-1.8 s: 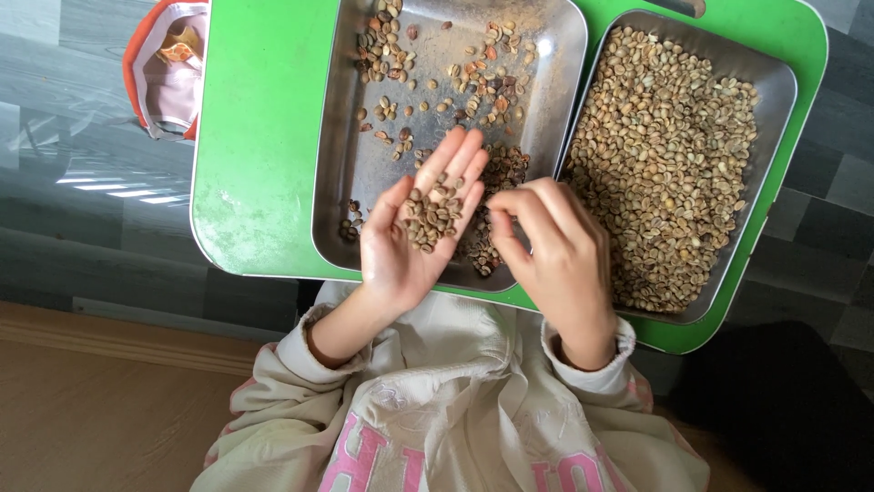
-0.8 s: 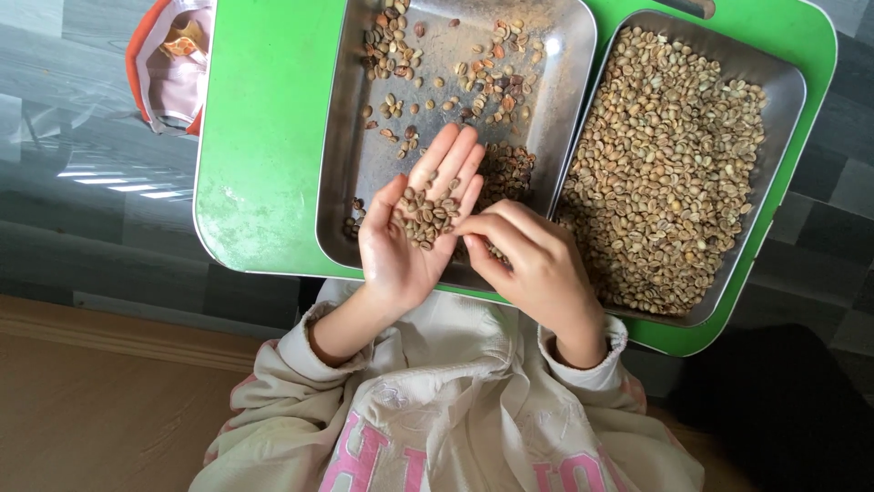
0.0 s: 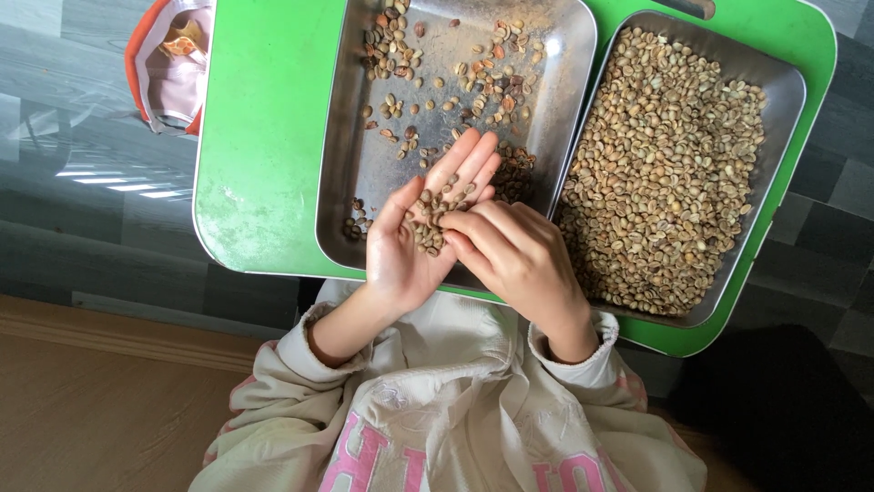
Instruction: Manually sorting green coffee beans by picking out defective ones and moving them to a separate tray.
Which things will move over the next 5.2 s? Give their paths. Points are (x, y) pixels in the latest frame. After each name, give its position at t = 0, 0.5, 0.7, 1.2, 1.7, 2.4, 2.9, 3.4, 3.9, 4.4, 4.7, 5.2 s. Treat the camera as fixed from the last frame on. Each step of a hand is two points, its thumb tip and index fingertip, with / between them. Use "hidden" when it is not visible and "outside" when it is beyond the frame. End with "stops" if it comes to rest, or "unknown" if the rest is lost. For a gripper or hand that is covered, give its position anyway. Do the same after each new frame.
handful of pale green coffee beans: (433, 217) (434, 217) (435, 218) (431, 222) (435, 222) (455, 220) (456, 221) (460, 221) (462, 236) (424, 208) hidden hidden
left hand: (417, 177)/(471, 133) (419, 178)/(472, 135) (415, 178)/(469, 138) (408, 179)/(464, 140) (415, 179)/(468, 133) (448, 188)/(504, 144) (450, 187)/(507, 147) (452, 189)/(511, 151) (471, 198)/(531, 166) (408, 161)/(444, 169) (727, 74)/(714, 137) (789, 131)/(831, 97)
right hand: (450, 227)/(442, 214) (448, 232)/(447, 230) (496, 229)/(494, 226) (487, 238)/(460, 232) (481, 253)/(447, 251) (480, 256)/(455, 220) (472, 249)/(458, 222) (473, 250)/(454, 223) (474, 235)/(471, 222) (504, 248)/(501, 249) (461, 265)/(460, 264) (508, 259)/(518, 268)

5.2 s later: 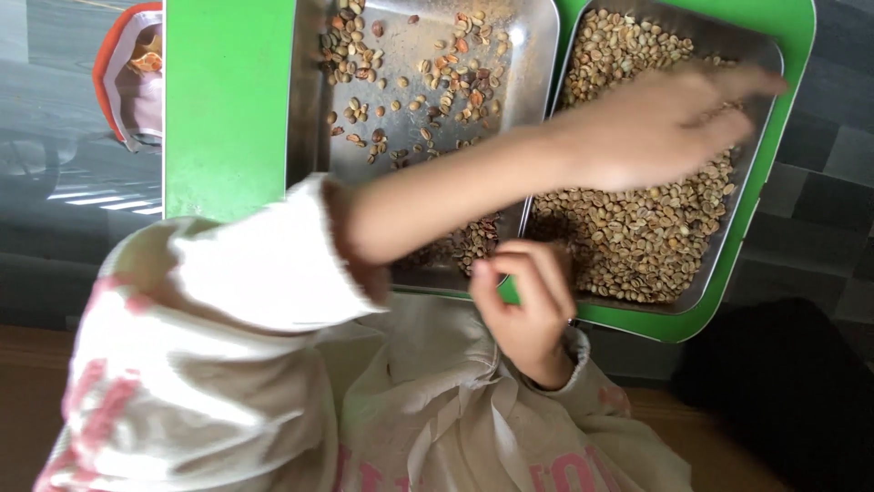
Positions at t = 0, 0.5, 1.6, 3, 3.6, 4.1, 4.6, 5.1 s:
left hand: (742, 116)/(782, 80) (413, 198)/(450, 147) (408, 137)/(413, 163) (367, 170)/(437, 134) (396, 190)/(452, 152) (402, 178)/(432, 144) (390, 107)/(422, 50) (379, 120)/(452, 95)
right hand: (480, 259)/(490, 268) (537, 237)/(527, 259) (533, 244)/(527, 267) (467, 212)/(456, 198) (444, 218)/(441, 209) (436, 225)/(430, 212) (438, 233)/(432, 215) (436, 237)/(433, 218)

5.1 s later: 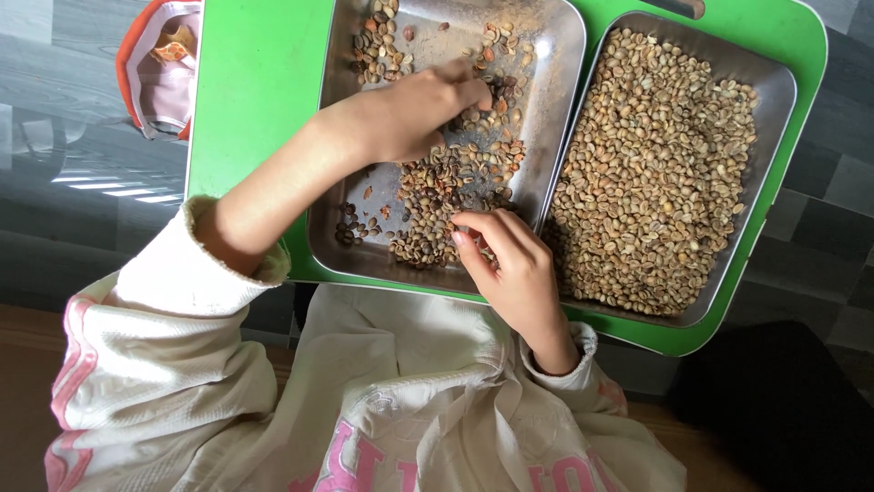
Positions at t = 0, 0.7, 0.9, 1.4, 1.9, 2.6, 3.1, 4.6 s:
small bunch of mixed coffee beans: hidden hidden hidden hidden (556, 218) (550, 220) (546, 220) (523, 239)
left hand: (407, 121)/(480, 100) (454, 134)/(500, 117) (460, 146)/(477, 137) (509, 208)/(543, 200) (423, 122)/(470, 105) (469, 171)/(490, 136) (466, 144)/(486, 137) (528, 209)/(534, 221)
right hand: (460, 237)/(459, 218) (461, 239)/(459, 220) (486, 221)/(483, 200) (546, 204)/(520, 186) (576, 205)/(546, 165) (575, 208)/(545, 176) (571, 210)/(545, 184) (539, 220)/(524, 198)

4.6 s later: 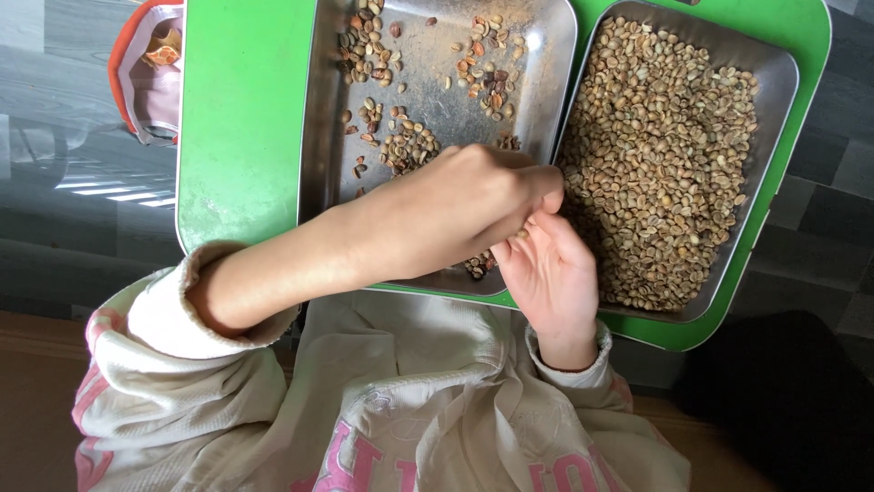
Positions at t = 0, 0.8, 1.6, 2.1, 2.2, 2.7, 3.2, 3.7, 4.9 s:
small bunch of mixed coffee beans: (520, 234) (497, 240) (499, 250) (500, 254) (501, 255) (499, 249) (497, 243) (493, 245) hidden
left hand: (523, 203)/(529, 216) (471, 234)/(482, 209) (464, 236)/(481, 221) (477, 229)/(492, 210) (475, 223)/(490, 208) (461, 216)/(482, 199) (418, 217)/(470, 188) (419, 212)/(469, 194) (493, 239)/(499, 228)
right hand: (536, 215)/(521, 193) (541, 221)/(480, 184) (538, 226)/(478, 198) (536, 223)/(491, 213) (538, 225)/(483, 204) (545, 220)/(481, 198) (545, 218)/(470, 186) (542, 222)/(478, 196) (550, 220)/(488, 178)

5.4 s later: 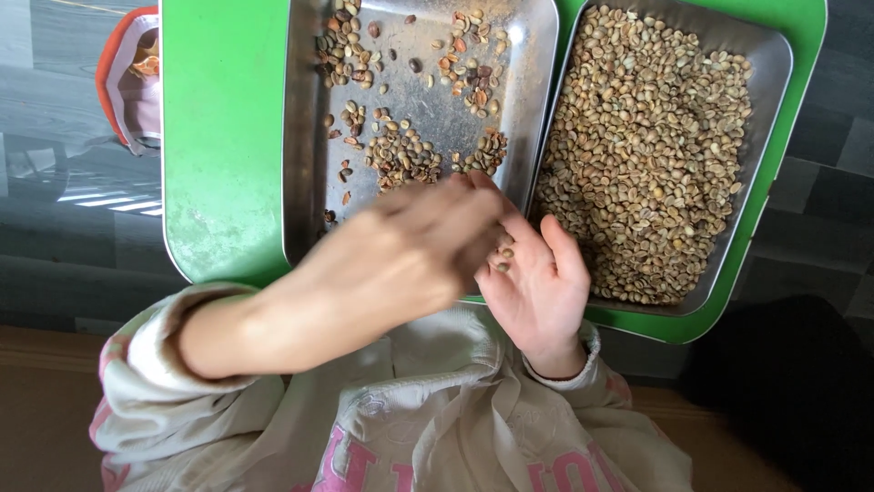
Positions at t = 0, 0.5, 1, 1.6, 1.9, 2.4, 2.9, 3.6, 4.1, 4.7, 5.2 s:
small bunch of mixed coffee beans: (503, 253) hidden hidden (487, 261) (497, 262) (698, 219) hidden hidden hidden hidden hidden
left hand: (443, 226)/(473, 213) (468, 228)/(478, 218) (492, 217)/(496, 213) (480, 243)/(466, 228) (470, 223)/(482, 214) (340, 213)/(368, 188) (337, 230)/(356, 220) (332, 200)/(352, 180) (337, 229)/(360, 218) (358, 256)/(344, 246) (371, 264)/(356, 253)
right hand: (543, 220)/(476, 181) (539, 227)/(487, 206) (537, 229)/(490, 201) (519, 232)/(468, 202) (518, 234)/(507, 236) (734, 228)/(725, 194) (678, 203)/(668, 178) (666, 209)/(653, 188) (653, 212)/(642, 189) (627, 209)/(617, 190) (604, 215)/(583, 197)

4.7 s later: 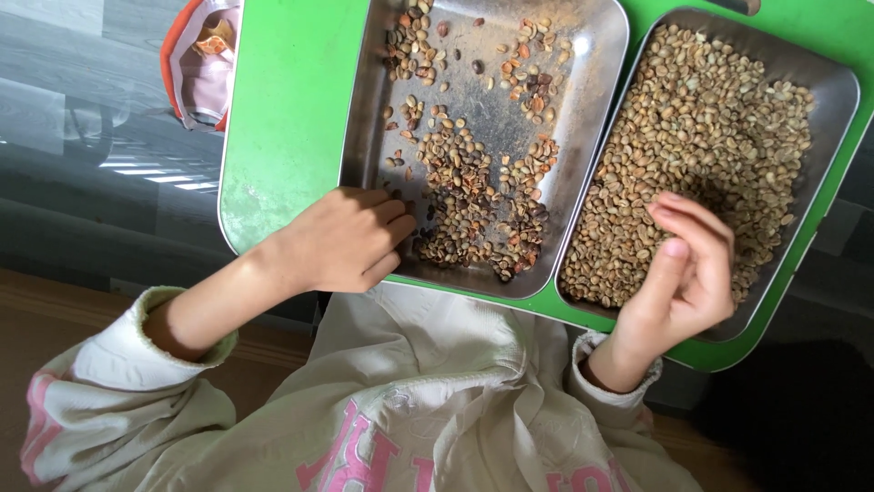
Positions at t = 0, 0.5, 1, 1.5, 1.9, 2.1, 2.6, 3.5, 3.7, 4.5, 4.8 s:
few brownish coffee beans: hidden hidden hidden hidden hidden hidden hidden (342, 242) (368, 243) (443, 268) (448, 254)
left hand: (392, 251)/(378, 240) (406, 261)/(390, 248) (399, 255)/(374, 254) (406, 248)/(372, 259) (405, 246)/(376, 256) (405, 246)/(370, 263) (259, 158)/(253, 211) (295, 200)/(354, 147) (318, 192)/(386, 142) (429, 204)/(498, 182) (429, 204)/(498, 180)
right hand: (672, 232)/(663, 211) (647, 235)/(628, 215) (633, 224)/(605, 209) (618, 219)/(591, 207) (549, 238)/(524, 230) (491, 248)/(463, 236) (396, 245)/(370, 220) (405, 280)/(392, 261) (429, 246)/(417, 236) (450, 250)/(442, 248) (460, 258)/(455, 248)

